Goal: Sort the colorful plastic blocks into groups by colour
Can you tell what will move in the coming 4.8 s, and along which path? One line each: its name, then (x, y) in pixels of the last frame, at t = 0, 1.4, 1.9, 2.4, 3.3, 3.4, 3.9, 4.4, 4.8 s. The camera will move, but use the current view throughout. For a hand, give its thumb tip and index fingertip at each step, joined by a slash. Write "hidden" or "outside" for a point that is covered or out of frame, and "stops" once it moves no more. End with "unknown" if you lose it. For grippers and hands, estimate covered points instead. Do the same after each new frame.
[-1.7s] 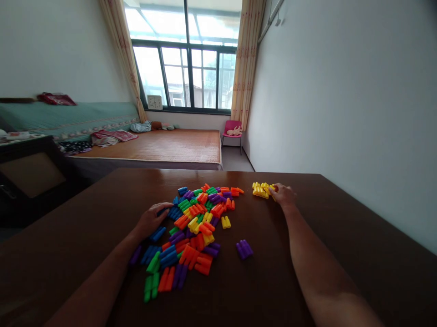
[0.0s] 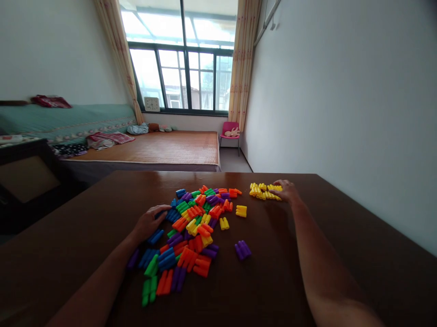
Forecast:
yellow three-peg block: (241, 211) (241, 211) (241, 211) (243, 199) (279, 185) (275, 183) (275, 186) (279, 190) (279, 190)
yellow two-peg block: (224, 223) (224, 223) (224, 223) (224, 223) (224, 223) (224, 223) (224, 223) (224, 224) (255, 187)
right hand: (268, 191)/(272, 187) (249, 189)/(247, 185) (243, 200)/(245, 200) (246, 205)/(244, 196) (278, 187)/(280, 181) (276, 188)/(275, 180) (277, 185)/(272, 178) (226, 232)/(223, 221) (255, 194)/(254, 188)

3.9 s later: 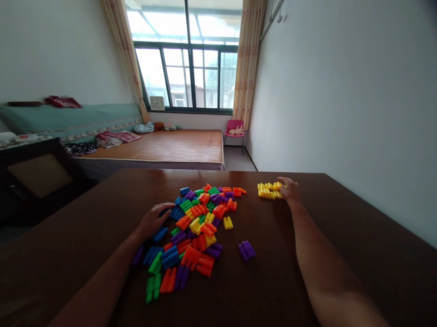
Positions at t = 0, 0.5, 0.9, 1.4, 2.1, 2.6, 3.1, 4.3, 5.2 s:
yellow two-peg block: (228, 223) (228, 223) (260, 187) (276, 188) hidden hidden hidden hidden hidden
yellow plastic block: (210, 218) (210, 218) (210, 218) (210, 218) (212, 218) (263, 181) (281, 191) hidden hidden
yellow plastic block: (195, 225) (195, 225) (195, 225) (195, 225) (195, 225) (195, 225) (195, 225) (222, 213) (224, 207)
right hand: (283, 185)/(278, 178) (229, 232)/(227, 220) (260, 193)/(258, 187) (277, 197)/(272, 190) (214, 224)/(212, 219) (266, 185)/(265, 181) (282, 192)/(283, 195) (228, 213)/(224, 208) (223, 214)/(219, 206)

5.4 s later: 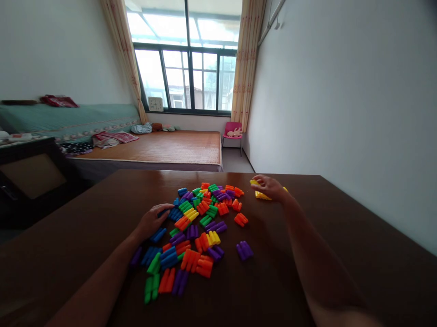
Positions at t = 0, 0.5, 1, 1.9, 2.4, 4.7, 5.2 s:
yellow plastic block: (255, 183) (281, 193) (277, 187) hidden hidden hidden hidden
yellow plastic block: (192, 214) (192, 214) (192, 214) (240, 191) (263, 180) hidden hidden
yellow three-peg block: (214, 238) (214, 238) (214, 238) (214, 238) (214, 238) (296, 193) (291, 198)
right hand: (253, 188)/(253, 182) (278, 193)/(283, 192) (274, 184)/(275, 183) (204, 220)/(198, 222) (263, 176)/(265, 176) (294, 186)/(294, 183) (285, 194)/(284, 188)

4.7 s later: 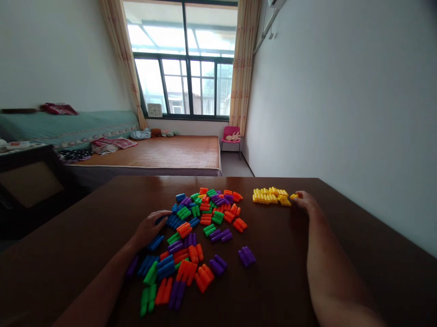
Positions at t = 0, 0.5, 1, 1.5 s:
right hand: (293, 189)/(293, 186) (285, 198)/(283, 192) (286, 199)/(285, 195) (292, 207)/(294, 199)

